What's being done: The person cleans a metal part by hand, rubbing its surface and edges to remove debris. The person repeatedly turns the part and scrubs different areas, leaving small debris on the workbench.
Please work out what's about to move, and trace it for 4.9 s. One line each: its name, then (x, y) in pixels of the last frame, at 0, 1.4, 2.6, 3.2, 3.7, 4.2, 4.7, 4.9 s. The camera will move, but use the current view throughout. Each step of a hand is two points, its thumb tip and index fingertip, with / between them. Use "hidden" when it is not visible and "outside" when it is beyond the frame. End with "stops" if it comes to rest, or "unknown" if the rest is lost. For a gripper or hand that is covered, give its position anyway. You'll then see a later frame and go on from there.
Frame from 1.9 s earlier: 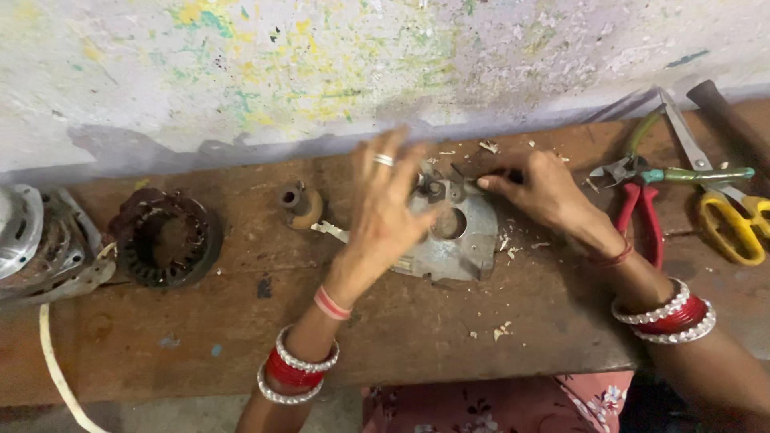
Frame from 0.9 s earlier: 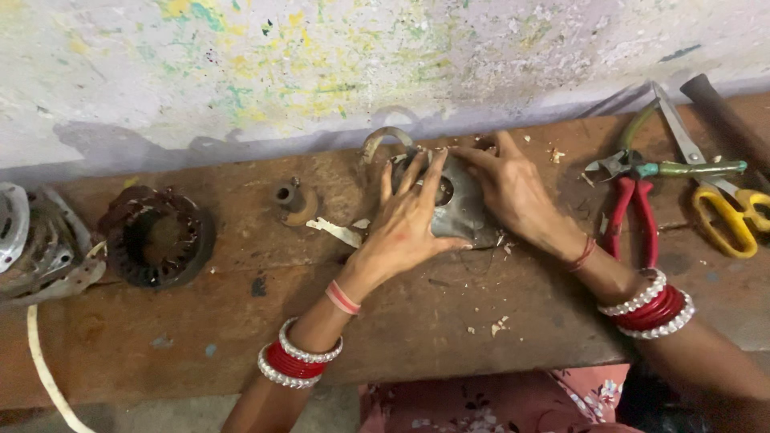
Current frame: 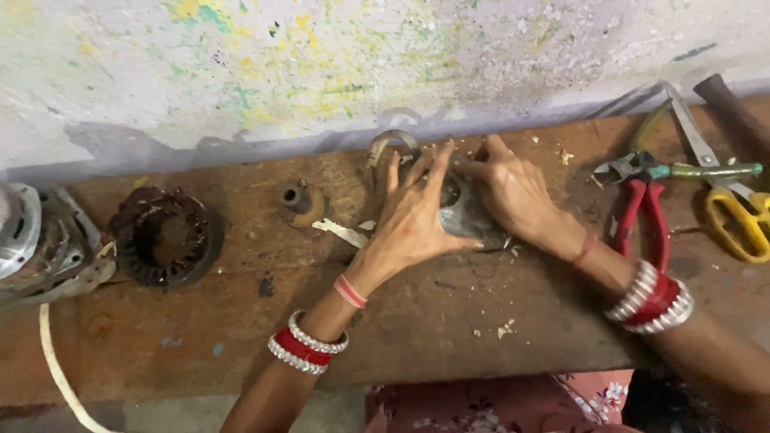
small reddish-brown sandpaper piece: hidden (475, 199) (497, 155) (485, 180) (486, 188) (491, 199) (482, 207) (498, 207)
left hand: (479, 249)/(443, 140) (472, 248)/(454, 197) (473, 249)/(457, 184) (440, 184)/(429, 156) (474, 238)/(461, 170) (471, 243)/(463, 195) (465, 243)/(461, 195) (464, 243)/(459, 194)
right hand: (491, 181)/(459, 162) (489, 200)/(481, 187) (509, 167)/(510, 158) (504, 187)/(493, 173) (507, 196)/(496, 178) (517, 194)/(504, 184) (508, 206)/(493, 188) (512, 209)/(499, 196)

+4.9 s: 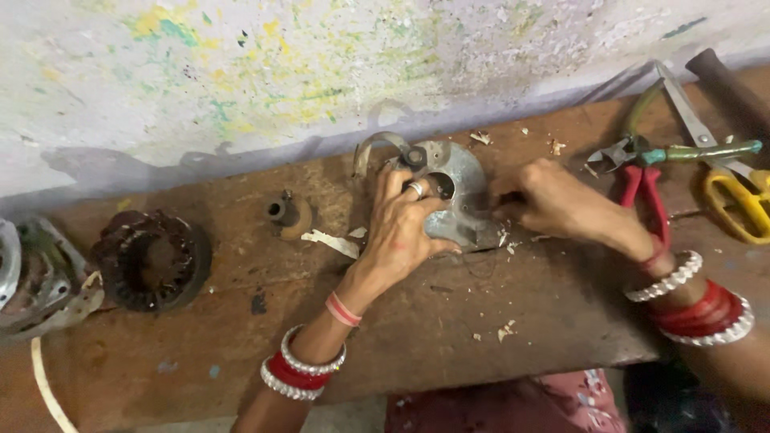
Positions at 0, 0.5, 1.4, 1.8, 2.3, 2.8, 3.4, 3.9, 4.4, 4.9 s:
small reddish-brown sandpaper piece: (487, 212) (473, 215) (490, 214) (481, 220) (476, 218) (501, 221) (486, 219) (490, 171) (479, 193) (471, 198)
right hand: (501, 213)/(487, 200) (512, 216)/(481, 200) (502, 226)/(490, 219) (502, 220)/(490, 213) (493, 221)/(483, 214) (505, 229)/(492, 224) (501, 223)/(488, 217) (507, 180)/(497, 172) (491, 199)/(482, 186) (492, 203)/(478, 192)

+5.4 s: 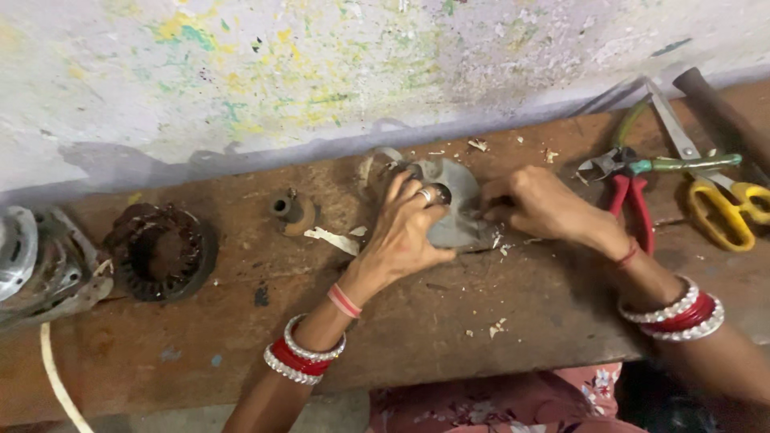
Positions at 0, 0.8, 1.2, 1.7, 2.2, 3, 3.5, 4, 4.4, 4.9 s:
small reddish-brown sandpaper piece: (478, 212) (471, 200) (474, 215) (484, 185) (467, 197) (467, 210) (473, 181) (469, 178) (459, 171) (443, 171)
right hand: (490, 218)/(478, 209) (502, 205)/(468, 195) (487, 219)/(465, 216) (493, 190)/(483, 181) (479, 199)/(468, 186) (479, 207)/(467, 195) (482, 190)/(471, 167) (471, 185)/(469, 165) (470, 179)/(463, 167) (461, 181)/(448, 168)

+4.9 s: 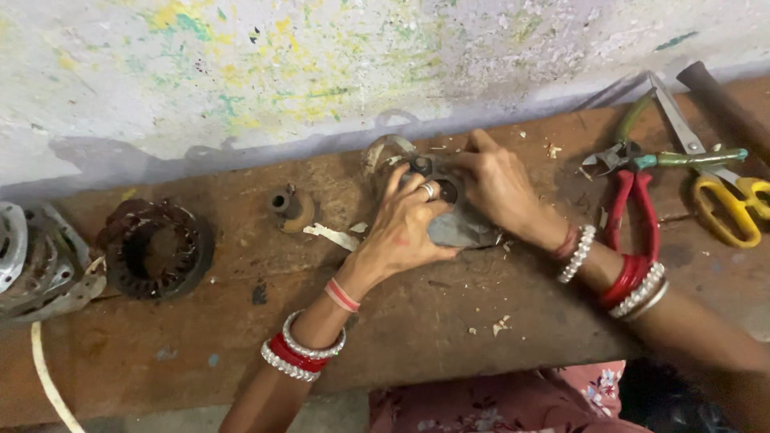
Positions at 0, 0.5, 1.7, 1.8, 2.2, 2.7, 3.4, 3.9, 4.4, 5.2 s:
small reddish-brown sandpaper piece: (445, 165) hidden (466, 159) (466, 161) (467, 169) (469, 159) (465, 161) (472, 165) (469, 164) (477, 159)
left hand: (455, 255)/(448, 209) (453, 253)/(450, 207) (465, 274)/(459, 202) (467, 267)/(464, 208) (465, 264)/(462, 207) (466, 265)/(463, 208) (466, 266)/(461, 209) (461, 280)/(461, 216) stops
right hand: (464, 175)/(451, 161) (476, 188)/(456, 174) (481, 165)/(471, 152) (492, 175)/(469, 158) (485, 175)/(463, 169) (485, 165)/(474, 160) (478, 167)/(472, 155) (485, 171)/(474, 160) stops

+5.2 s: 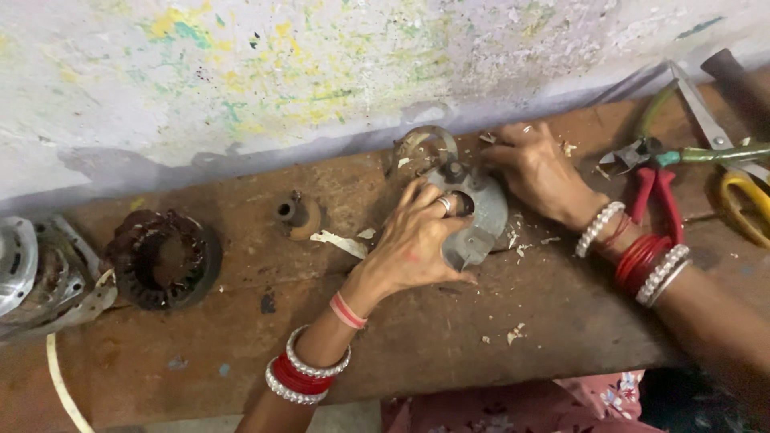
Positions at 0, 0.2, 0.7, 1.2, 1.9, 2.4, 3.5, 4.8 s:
small reddish-brown sandpaper piece: (482, 162) (475, 176) (489, 173) (478, 179) (480, 182) (484, 163) (494, 141) (475, 178)
left hand: (470, 286)/(470, 220) (471, 286)/(473, 221) (474, 289)/(474, 222) (472, 286)/(472, 221) (475, 286)/(474, 221) (475, 288)/(473, 222) (474, 285)/(475, 220) (457, 217)/(428, 181)
right hand: (490, 173)/(478, 165) (509, 182)/(479, 177) (521, 175)/(490, 168) (504, 187)/(486, 174) (483, 185)/(480, 173) (484, 170)/(483, 156) (503, 143)/(501, 133) (477, 173)/(476, 161)

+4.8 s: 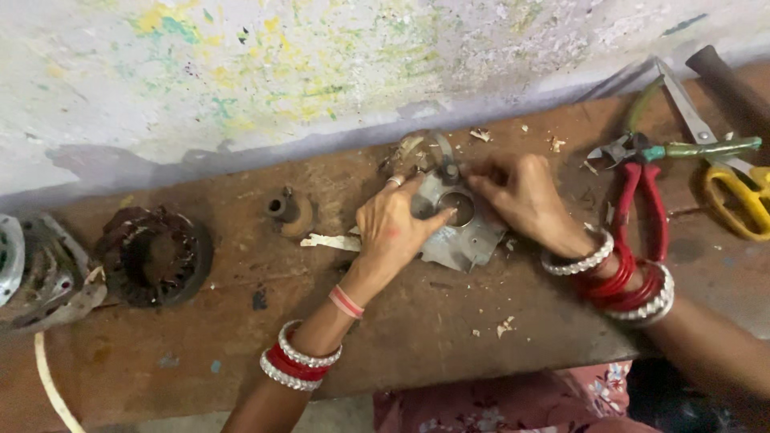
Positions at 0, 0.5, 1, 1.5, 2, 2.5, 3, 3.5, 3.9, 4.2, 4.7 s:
grey metal plate with center hole and curved arm: (455, 214) (456, 214) (458, 215) (459, 217) (459, 216) (459, 216) (459, 219) (457, 225) stops
small reddish-brown sandpaper piece: (467, 173) (468, 159) (483, 126) (467, 153) (469, 167) (463, 149) (502, 139) (471, 167) stops
left hand: (449, 212)/(420, 177) (453, 217)/(422, 171) (454, 216)/(425, 173) (456, 217)/(430, 172) (453, 208)/(428, 172) (450, 211)/(427, 176) (447, 211)/(430, 177) (445, 216)/(432, 179) (445, 220)/(435, 184) stops
right hand: (469, 169)/(467, 157) (473, 166)/(473, 167) (489, 131)/(485, 128) (474, 161)/(469, 147) (472, 160)/(464, 144) (469, 160)/(463, 145) (519, 149)/(513, 127) (477, 166)/(471, 149) (478, 173)/(470, 161) stops

